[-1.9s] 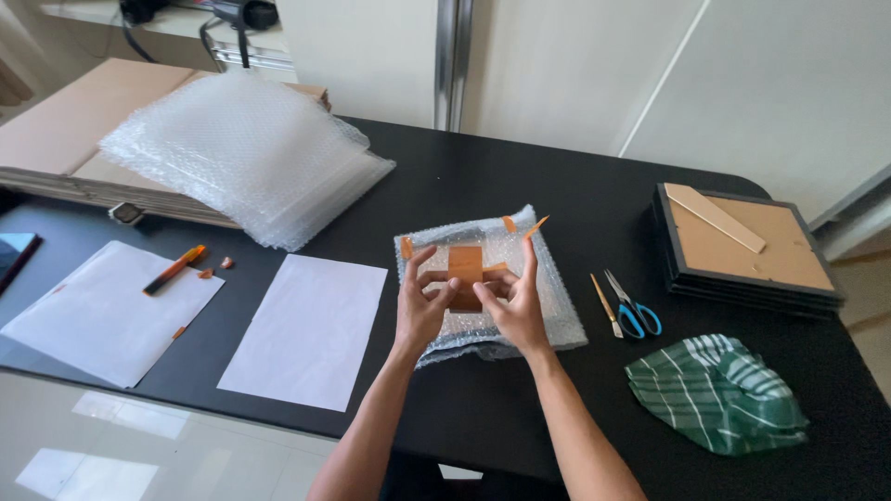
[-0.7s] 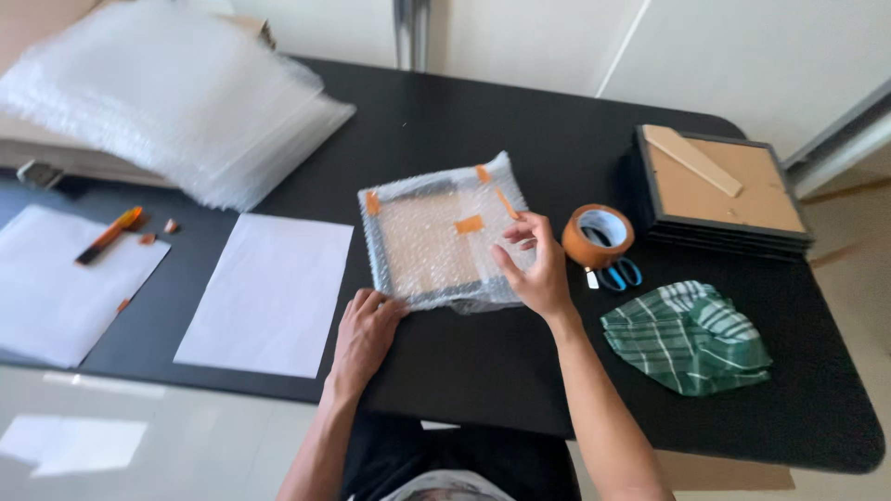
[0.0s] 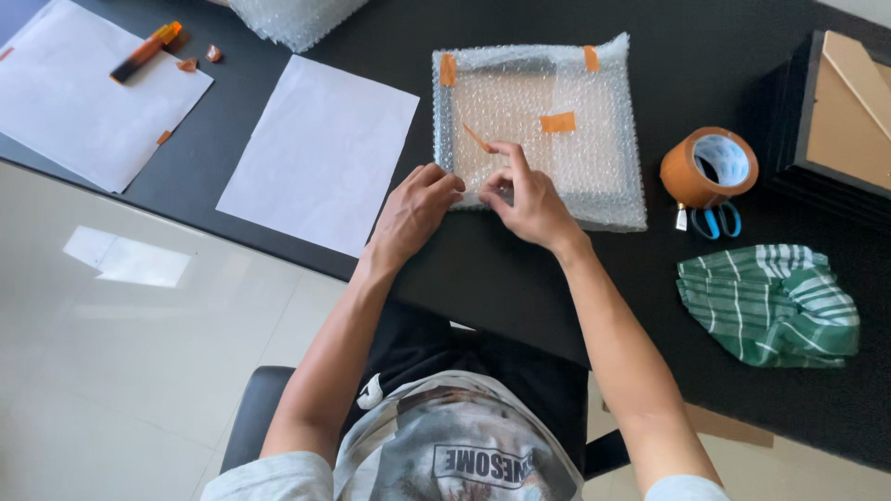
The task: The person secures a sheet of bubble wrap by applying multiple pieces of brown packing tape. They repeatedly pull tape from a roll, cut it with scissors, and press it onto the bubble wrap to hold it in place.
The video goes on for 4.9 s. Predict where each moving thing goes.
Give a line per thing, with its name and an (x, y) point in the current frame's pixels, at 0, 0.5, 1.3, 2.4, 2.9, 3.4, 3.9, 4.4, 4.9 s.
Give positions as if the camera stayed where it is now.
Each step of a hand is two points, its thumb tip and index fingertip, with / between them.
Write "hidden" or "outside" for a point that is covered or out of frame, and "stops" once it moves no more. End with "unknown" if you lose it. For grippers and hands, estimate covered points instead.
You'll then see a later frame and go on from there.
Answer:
short strip of brown tape: (476, 138) (469, 171) (468, 199) (468, 194) (470, 195) (478, 194) (479, 180) stops
left hand: (460, 195)/(461, 190) (462, 200)/(455, 197) (459, 204)/(458, 199) (464, 206)/(457, 193) (462, 206)/(454, 187) (468, 208)/(469, 194) (551, 214)/(549, 208) (543, 234)/(560, 199) (572, 229)/(570, 231)
right hand: (482, 198)/(485, 151) (475, 177)/(486, 169) (473, 210)/(483, 195) (461, 185)/(475, 184) (459, 184)/(472, 183) (531, 163)/(545, 162) (620, 228)/(618, 204) (601, 226)/(594, 230) (614, 242)/(612, 246)

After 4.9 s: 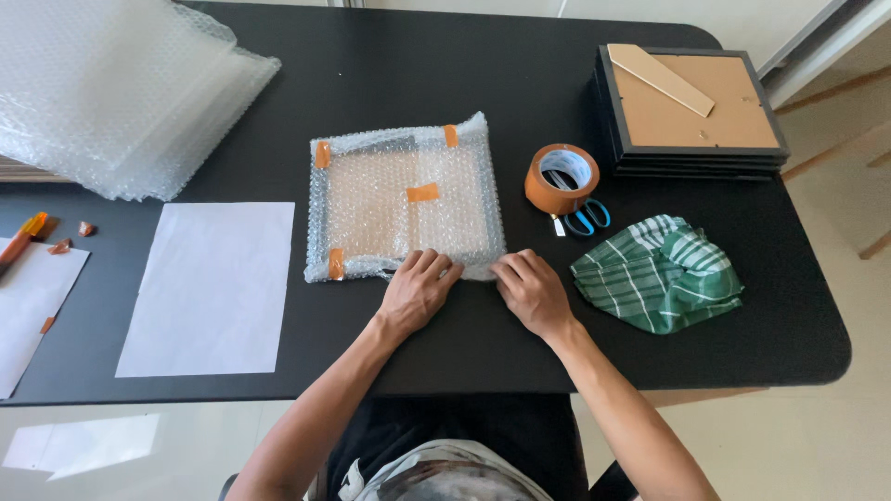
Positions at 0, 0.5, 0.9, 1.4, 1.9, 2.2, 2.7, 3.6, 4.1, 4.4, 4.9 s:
brown packing tape roll: (561, 178) (561, 178) (555, 172) (544, 191) (536, 219) (531, 244) (542, 255) (540, 258) (540, 228) (540, 222) (541, 229)
left hand: (453, 274)/(455, 275) (476, 277)/(470, 271) (507, 229)/(505, 207) (544, 202)/(540, 184) (538, 193)/(530, 194) (549, 213)/(536, 209) (548, 244)/(543, 218) (561, 222)/(546, 217) (558, 211)/(550, 187) (559, 206)/(548, 182) (554, 226)/(549, 190)
right hand: (496, 271)/(495, 275) (499, 267)/(498, 255) (540, 198)/(559, 183) (535, 216)/(542, 205) (531, 225)/(538, 219) (530, 229)/(539, 232) (600, 218)/(605, 219) (551, 247)/(554, 246) (553, 209)/(558, 212) (608, 199)/(610, 199) (590, 218)/(600, 211)

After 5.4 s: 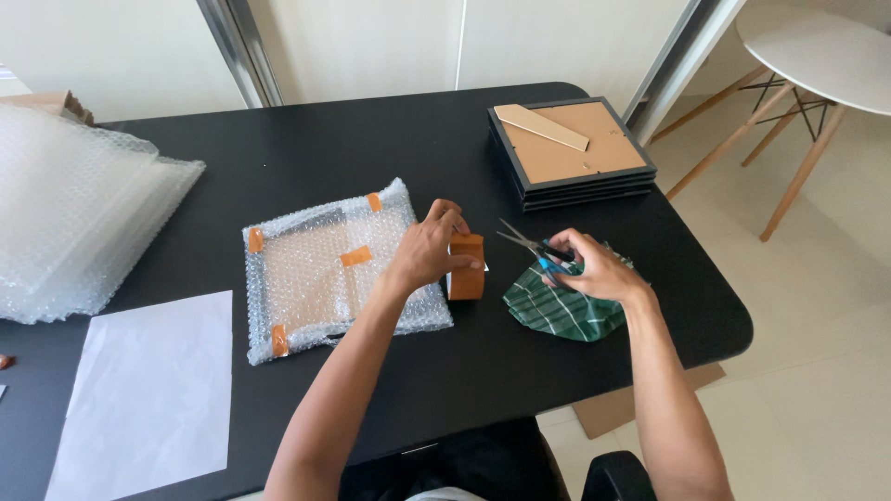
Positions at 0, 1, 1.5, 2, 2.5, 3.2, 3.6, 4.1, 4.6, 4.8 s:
blue-handled scissors: (543, 252) (517, 246) (513, 249) (525, 248) (533, 266) (549, 273) stops
short strip of brown tape: hidden hidden hidden (471, 236) (470, 238) (456, 222) (458, 225) (456, 218) (457, 216) (450, 223)
left hand: (474, 268)/(463, 236) (474, 274)/(466, 237) (476, 272)/(465, 237) (469, 272)/(463, 235) (474, 273)/(464, 234) (476, 275)/(457, 221) (465, 269)/(447, 230) (463, 263)/(447, 216) (449, 241)/(449, 212) (453, 253)/(444, 221)
right hand: (546, 278)/(549, 246) (524, 262)/(526, 244) (516, 273)/(521, 247) (531, 267)/(533, 249) (522, 254)/(523, 243) (463, 245)/(463, 238) (464, 243)/(465, 241) (464, 245)/(463, 239) (473, 255)/(487, 220) (493, 244)/(498, 235)

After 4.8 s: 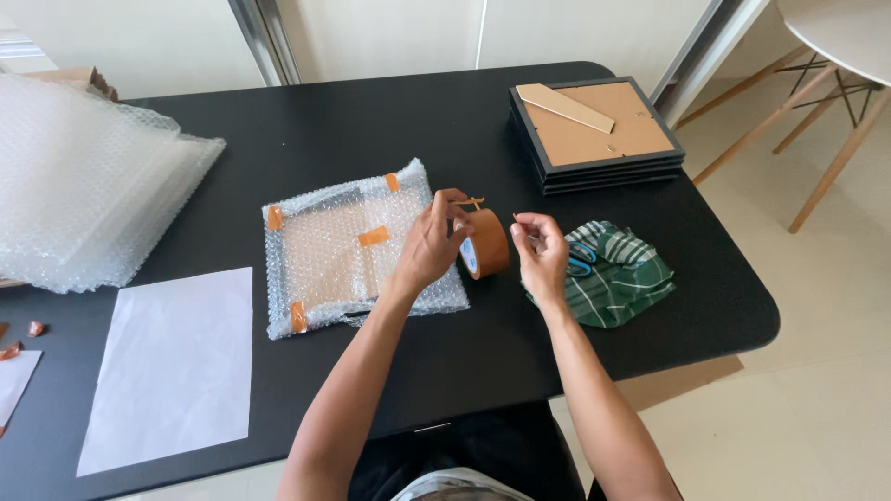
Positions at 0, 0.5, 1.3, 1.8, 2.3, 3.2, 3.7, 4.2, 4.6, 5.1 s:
brown packing tape roll: (483, 244) (483, 244) (483, 244) (506, 211) stops
short strip of brown tape: (471, 202) (470, 204) (464, 200) (413, 247) (423, 283) (460, 269) (457, 245) (449, 246) hidden hidden
short strip of brown tape: hidden hidden hidden hidden hidden hidden hidden (421, 273) (415, 256) (411, 256)
left hand: (472, 233)/(464, 200) (481, 245)/(460, 205) (479, 244)/(454, 201) (424, 272)/(407, 250) (420, 318)/(417, 277) (433, 323)/(431, 309) (422, 319)/(439, 277) (427, 295)/(409, 237) (427, 287)/(397, 221) (426, 286)/(390, 220)
right hand: (513, 225)/(519, 216) (521, 225)/(528, 228) (534, 219)/(529, 238) (493, 240)/(509, 229) (419, 295)/(422, 269) (468, 282)/(464, 266) (456, 306)/(463, 250) (447, 295)/(452, 251) (441, 273)/(443, 243) (436, 290)/(446, 279)

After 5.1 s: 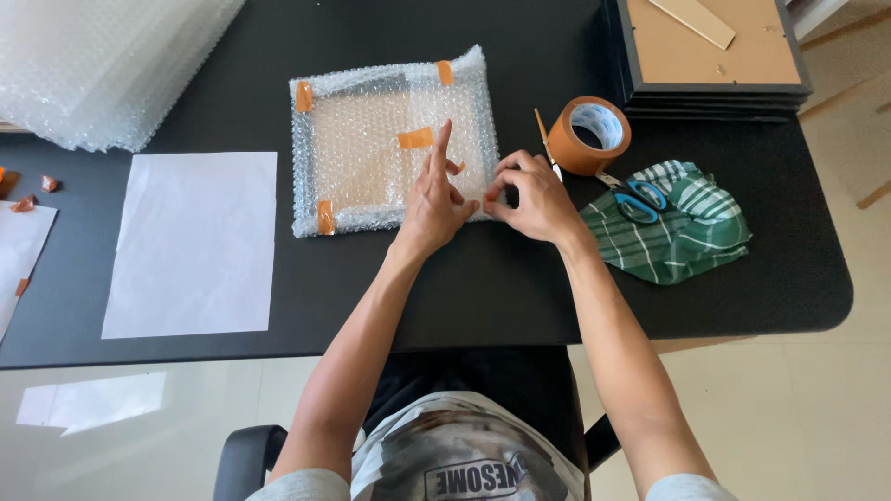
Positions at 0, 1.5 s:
short strip of brown tape: (459, 167) (483, 208)
left hand: (470, 205)/(443, 120) (476, 211)/(481, 198)
right hand: (480, 210)/(494, 200) (502, 202)/(477, 205)

